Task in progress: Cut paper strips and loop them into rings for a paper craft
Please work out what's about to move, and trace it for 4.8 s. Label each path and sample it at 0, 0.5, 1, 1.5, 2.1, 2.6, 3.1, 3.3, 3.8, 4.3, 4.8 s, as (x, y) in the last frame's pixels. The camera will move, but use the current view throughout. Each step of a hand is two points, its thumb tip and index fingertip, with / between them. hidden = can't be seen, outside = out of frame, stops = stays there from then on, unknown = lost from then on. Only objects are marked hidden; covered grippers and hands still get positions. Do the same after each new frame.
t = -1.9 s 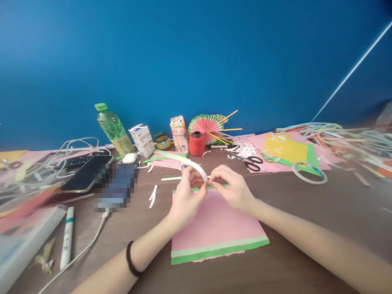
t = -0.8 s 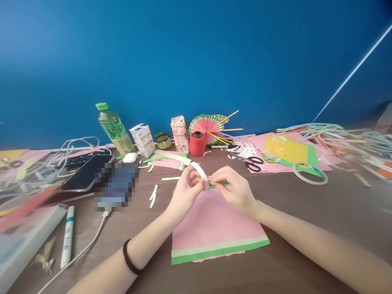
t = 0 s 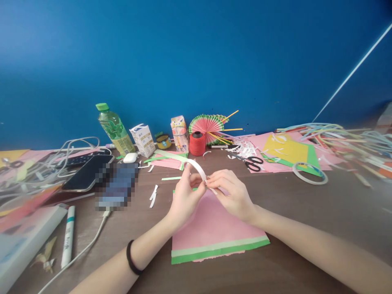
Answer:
white double-sided tape roll: (195, 171) (193, 170) (197, 169) (195, 169) (208, 174) (209, 178) (190, 162) (164, 163) (158, 173) (155, 177) (155, 177)
left hand: (207, 183)/(201, 164) (201, 176)/(198, 167) (205, 183)/(197, 161) (202, 175)/(197, 160) (208, 182)/(213, 170) (208, 184)/(217, 175) (185, 169)/(191, 162) (167, 167)/(168, 163) (159, 177)/(159, 179) (198, 174)/(198, 176) (205, 177)/(203, 178)
right hand: (213, 186)/(209, 190) (213, 189)/(208, 194) (212, 186)/(210, 187) (214, 189)/(210, 194) (215, 178)/(215, 173) (221, 172)/(220, 172) (224, 162)/(222, 161) (224, 163)/(221, 161) (222, 169)/(219, 164) (215, 181)/(208, 172) (213, 190)/(204, 166)

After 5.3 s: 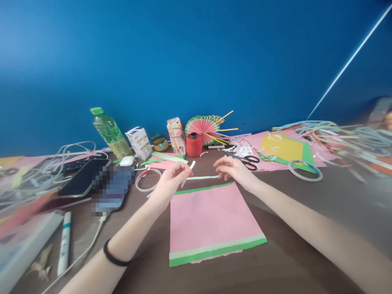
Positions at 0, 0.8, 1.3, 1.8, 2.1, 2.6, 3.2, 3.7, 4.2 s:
short piece of white tape: (192, 165) (199, 177) (205, 187) stops
left hand: (192, 170)/(190, 175) (195, 180)/(195, 180) (199, 188)/(199, 193) (200, 187)/(201, 191) (199, 188)/(201, 192) stops
right hand: (218, 169)/(215, 168) (216, 175)/(219, 173) (211, 184)/(211, 180) (211, 183)/(211, 179) (210, 184)/(209, 179) (210, 186)/(208, 181) stops

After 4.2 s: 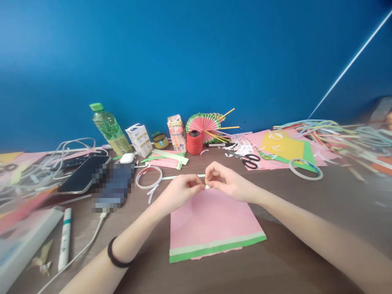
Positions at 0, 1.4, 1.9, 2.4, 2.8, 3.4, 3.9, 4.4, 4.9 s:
short piece of white tape: (206, 186) (206, 182) (204, 184) (203, 183) (205, 178) (205, 182) (206, 181) (204, 183) (203, 177)
left hand: (202, 187)/(203, 192) (199, 184)/(199, 190) (200, 185)/(198, 191) (201, 185)/(199, 190) (202, 184)/(197, 186) (203, 187)/(202, 190) (203, 185)/(201, 190) (202, 186)/(201, 190) (196, 182)/(198, 180)
right hand: (210, 184)/(209, 180) (209, 179)/(208, 181) (207, 185)/(208, 190) (207, 182)/(207, 189) (212, 175)/(211, 181) (211, 180)/(211, 186) (210, 178)/(211, 184) (208, 184)/(209, 189) (209, 177)/(210, 181)

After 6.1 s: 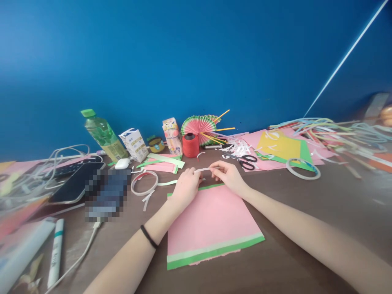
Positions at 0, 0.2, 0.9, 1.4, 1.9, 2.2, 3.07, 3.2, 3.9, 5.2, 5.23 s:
short piece of white tape: (203, 169) (203, 170) (212, 171) (205, 175) stops
long pale green paper strip: (168, 183) (198, 177) (199, 178) (171, 179) (172, 179) (172, 179) (173, 179) (172, 180) (172, 180) (202, 178) (202, 178)
left hand: (200, 179)/(201, 181) (195, 175)/(197, 179) (195, 172)/(198, 171) (199, 177)/(203, 174) (201, 178)/(205, 176) (201, 178)/(205, 177) (201, 178)/(205, 178) (202, 178)/(205, 178) (200, 179)/(204, 180) (199, 176)/(203, 173) (199, 176)/(203, 173)
right hand: (211, 169)/(210, 170) (212, 170)/(210, 170) (210, 175)/(209, 172) stops

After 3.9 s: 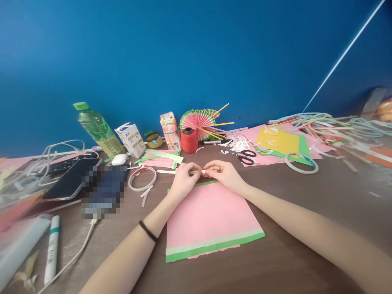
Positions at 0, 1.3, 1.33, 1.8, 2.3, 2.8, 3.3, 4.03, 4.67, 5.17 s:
long pale green paper strip: (168, 171) (201, 169) (201, 170) (201, 170) (200, 170) (200, 170) (201, 171) (201, 170) (201, 168) (198, 166)
left hand: (199, 173)/(202, 174) (197, 170)/(201, 167) (197, 170)/(201, 167) (197, 170)/(201, 170) (197, 170)/(201, 171) (196, 170)/(199, 173) (198, 171)/(201, 174) (196, 170)/(199, 171) (195, 169)/(197, 172) (192, 169)/(192, 172)
right hand: (207, 173)/(205, 170) (209, 170)/(208, 171) (209, 170)/(208, 171) (209, 170)/(209, 171) (208, 170)/(209, 171) (209, 168)/(208, 171) (207, 171)/(206, 174) (209, 169)/(209, 172) (210, 167)/(209, 170) (209, 164)/(205, 163)

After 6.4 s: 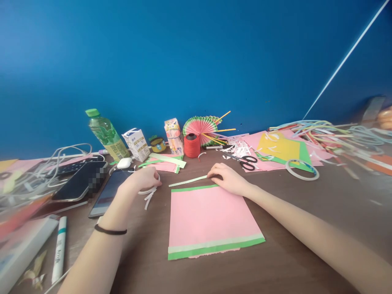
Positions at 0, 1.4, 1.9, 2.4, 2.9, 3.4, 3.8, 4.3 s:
white double-sided tape roll: (147, 184) hidden (174, 172) (180, 170) (190, 166) (196, 168) (200, 170) (204, 172)
white tape backing scraps: (149, 198) hidden (173, 183) hidden hidden hidden hidden hidden
right hand: (214, 178)/(208, 181) (211, 181)/(201, 181) (211, 181)/(202, 184) (211, 179)/(203, 183) (211, 175)/(204, 157) (211, 172)/(203, 159) (212, 170)/(208, 164) (215, 167)/(214, 168)

